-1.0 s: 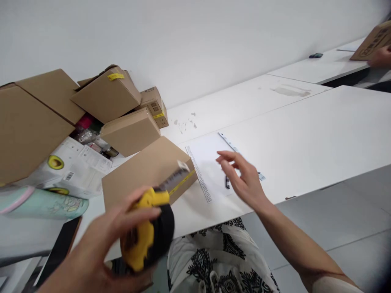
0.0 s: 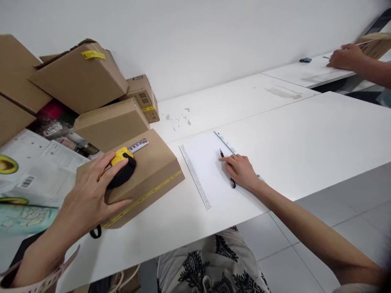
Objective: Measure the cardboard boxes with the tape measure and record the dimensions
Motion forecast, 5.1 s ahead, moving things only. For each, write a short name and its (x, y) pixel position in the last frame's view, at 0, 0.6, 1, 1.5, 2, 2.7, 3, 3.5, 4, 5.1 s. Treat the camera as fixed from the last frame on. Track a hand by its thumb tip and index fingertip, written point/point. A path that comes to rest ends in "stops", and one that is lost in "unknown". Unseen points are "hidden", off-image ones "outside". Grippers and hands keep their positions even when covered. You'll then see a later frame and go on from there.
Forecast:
black and clear pen: (227, 169) (235, 178) (234, 174) (207, 148) (208, 150) (206, 152) (208, 152) (212, 151) (209, 155) (209, 155)
white paper pad: (215, 169) (225, 177) (233, 205) (236, 206) (228, 197) stops
left hand: (130, 189)/(125, 161) (229, 211)/(216, 179) (242, 236)/(229, 198) (223, 200)/(213, 176) (220, 198)/(210, 175) (219, 194)/(204, 173) stops
right hand: (227, 164)/(221, 162) (233, 174)/(226, 167) (231, 170)/(221, 161) (198, 149)/(197, 145) (192, 152)/(196, 158) (192, 162)/(194, 162) (190, 160)/(196, 162) (195, 159)/(201, 161) (193, 162)/(199, 164) (192, 164)/(199, 164)

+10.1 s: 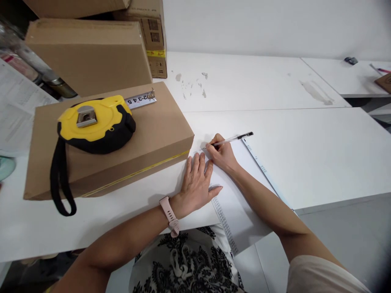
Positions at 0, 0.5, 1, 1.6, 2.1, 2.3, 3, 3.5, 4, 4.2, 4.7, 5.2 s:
yellow and black tape measure: (97, 124) (97, 124) (97, 124) (97, 124) (97, 124) (97, 124) (89, 145) (26, 189) (108, 118) (125, 114) (117, 122) outside
black and clear pen: (229, 140) (230, 140) (230, 140) (237, 139) (218, 151) (212, 140) stops
right hand: (207, 145)/(212, 148) (207, 145)/(212, 148) (207, 145)/(212, 147) (211, 142)/(217, 146) (223, 140)/(210, 134) (223, 138)/(213, 126) (240, 126)/(234, 114) (186, 103)/(172, 119) (201, 101)/(182, 95) (199, 105)/(183, 95) (148, 144)/(148, 117) (151, 143)/(147, 122)

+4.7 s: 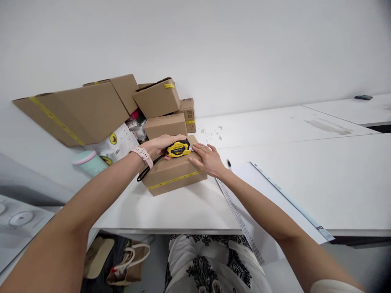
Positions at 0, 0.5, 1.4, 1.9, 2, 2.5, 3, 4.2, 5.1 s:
yellow and black tape measure: (178, 149) (118, 170) (112, 174) (112, 173) (110, 171) (163, 256) (222, 198) (223, 229) (206, 232)
left hand: (190, 138)/(184, 146) (125, 158)/(126, 166) (119, 162)/(121, 173) (120, 162)/(121, 171) (118, 163)/(118, 171) (152, 243)/(172, 237) (208, 176)/(227, 192) (203, 201)/(237, 231) (190, 206)/(217, 231)
right hand: (189, 159)/(189, 148) (190, 159)/(188, 151) (189, 160)/(188, 152) (188, 160)/(187, 152) (189, 159)/(188, 152) (187, 130)/(183, 129) (186, 134)/(182, 134) (183, 143)/(185, 144) (185, 137)/(188, 141)

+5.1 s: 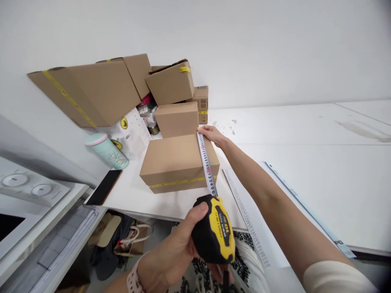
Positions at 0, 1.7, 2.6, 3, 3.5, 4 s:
yellow and black tape measure: (214, 230) (245, 263) (269, 264) (263, 262) stops
left hand: (205, 205)/(230, 234) (238, 241)/(260, 235) (252, 240)/(273, 242) (249, 240)/(269, 241) (254, 244)/(272, 241) (248, 244)/(272, 247)
right hand: (198, 128)/(201, 133) (218, 109)/(210, 108) (200, 134)/(201, 134) stops

